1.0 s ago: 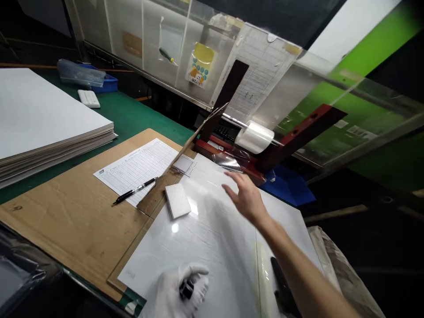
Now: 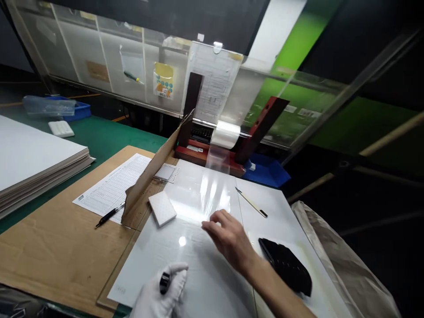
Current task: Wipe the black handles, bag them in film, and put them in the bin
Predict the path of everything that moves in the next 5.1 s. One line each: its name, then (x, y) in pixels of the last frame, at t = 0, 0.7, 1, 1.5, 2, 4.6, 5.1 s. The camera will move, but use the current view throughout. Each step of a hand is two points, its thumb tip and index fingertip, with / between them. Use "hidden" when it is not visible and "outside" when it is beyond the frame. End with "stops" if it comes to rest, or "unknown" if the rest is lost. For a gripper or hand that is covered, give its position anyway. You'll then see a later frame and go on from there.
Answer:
black curved handle: (164, 282) (204, 269) (206, 235) stops
white wiping pad: (162, 208) (162, 208) (162, 208) (162, 208) (162, 208) (202, 312) outside
clear film strip: (214, 193) (211, 223) (213, 224) (213, 214) (211, 204) (209, 210) (209, 210)
left hand: (180, 266)/(184, 268) (225, 239)/(207, 256) (207, 239)/(205, 233) (204, 246)/(198, 265) (200, 213)/(196, 214) (198, 317)/(203, 307) outside/(190, 303)
right hand: (209, 225)/(205, 228) outside outside/(187, 316) (218, 255)/(217, 231) (220, 223)/(220, 216) outside/(189, 310) outside

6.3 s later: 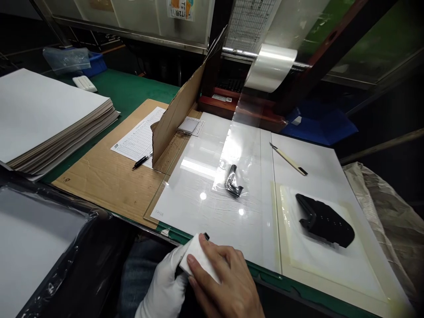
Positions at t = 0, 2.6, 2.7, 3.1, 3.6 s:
black curved handle: (195, 250) (207, 268) (204, 249) (209, 255) (205, 257)
white wiping pad: (198, 259) hidden (225, 245) (231, 231) (228, 238)
left hand: (194, 261)/(198, 238) (199, 228)/(201, 218) (196, 224)/(203, 219) (215, 229)/(222, 261) (219, 244)/(224, 256)

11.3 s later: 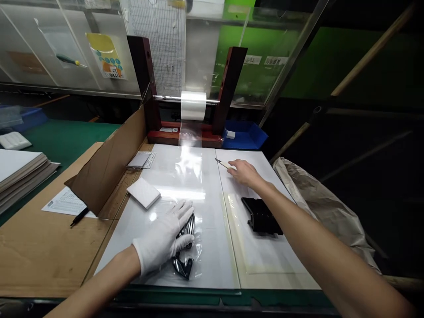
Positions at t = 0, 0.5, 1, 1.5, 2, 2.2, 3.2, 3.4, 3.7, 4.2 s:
thin craft knife: (228, 167) (236, 157) (187, 168) (232, 176) stops
left hand: (190, 232)/(195, 205) (186, 217)/(184, 184) (181, 184)/(183, 161) (181, 178)/(183, 164) (184, 177)/(184, 173) (183, 186)/(186, 187) (177, 185)/(178, 183) (183, 183)/(183, 173) (186, 210)/(192, 207) (187, 209)/(189, 212)
right hand: (226, 168)/(227, 164) (232, 161)/(233, 159) (190, 167)/(184, 168) (202, 174)/(207, 173) (196, 178)/(197, 181) (200, 187)/(200, 182) (189, 189)/(190, 182) (191, 173)/(193, 173) stops

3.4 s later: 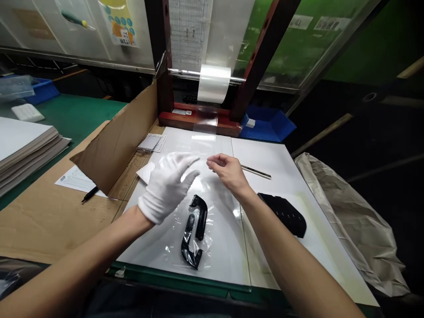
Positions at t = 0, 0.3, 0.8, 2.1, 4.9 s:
black curved handle: (187, 244) (187, 244) (187, 244) (187, 244) outside
black curved handle: (201, 215) (201, 215) (201, 215) (201, 215) outside
clear film strip: (197, 217) (196, 221) (196, 221) (192, 231) outside
left hand: (198, 172)/(199, 161) (198, 201)/(204, 199) (198, 200)/(200, 202) (193, 209)/(176, 174) outside
right hand: (206, 162)/(207, 162) (206, 165)/(208, 165) (205, 164)/(208, 165) (206, 204)/(204, 201) unknown

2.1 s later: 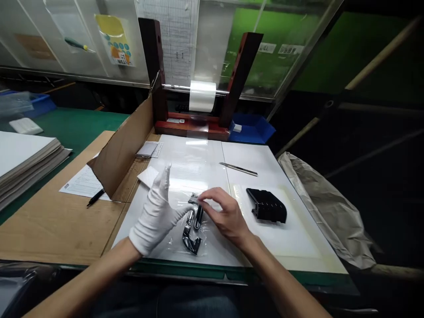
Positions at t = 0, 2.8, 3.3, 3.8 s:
black curved handle: (188, 236) outside hidden hidden
black curved handle: (199, 213) outside hidden hidden
clear film strip: (192, 225) outside hidden hidden
left hand: (192, 204)/(177, 174) outside unknown

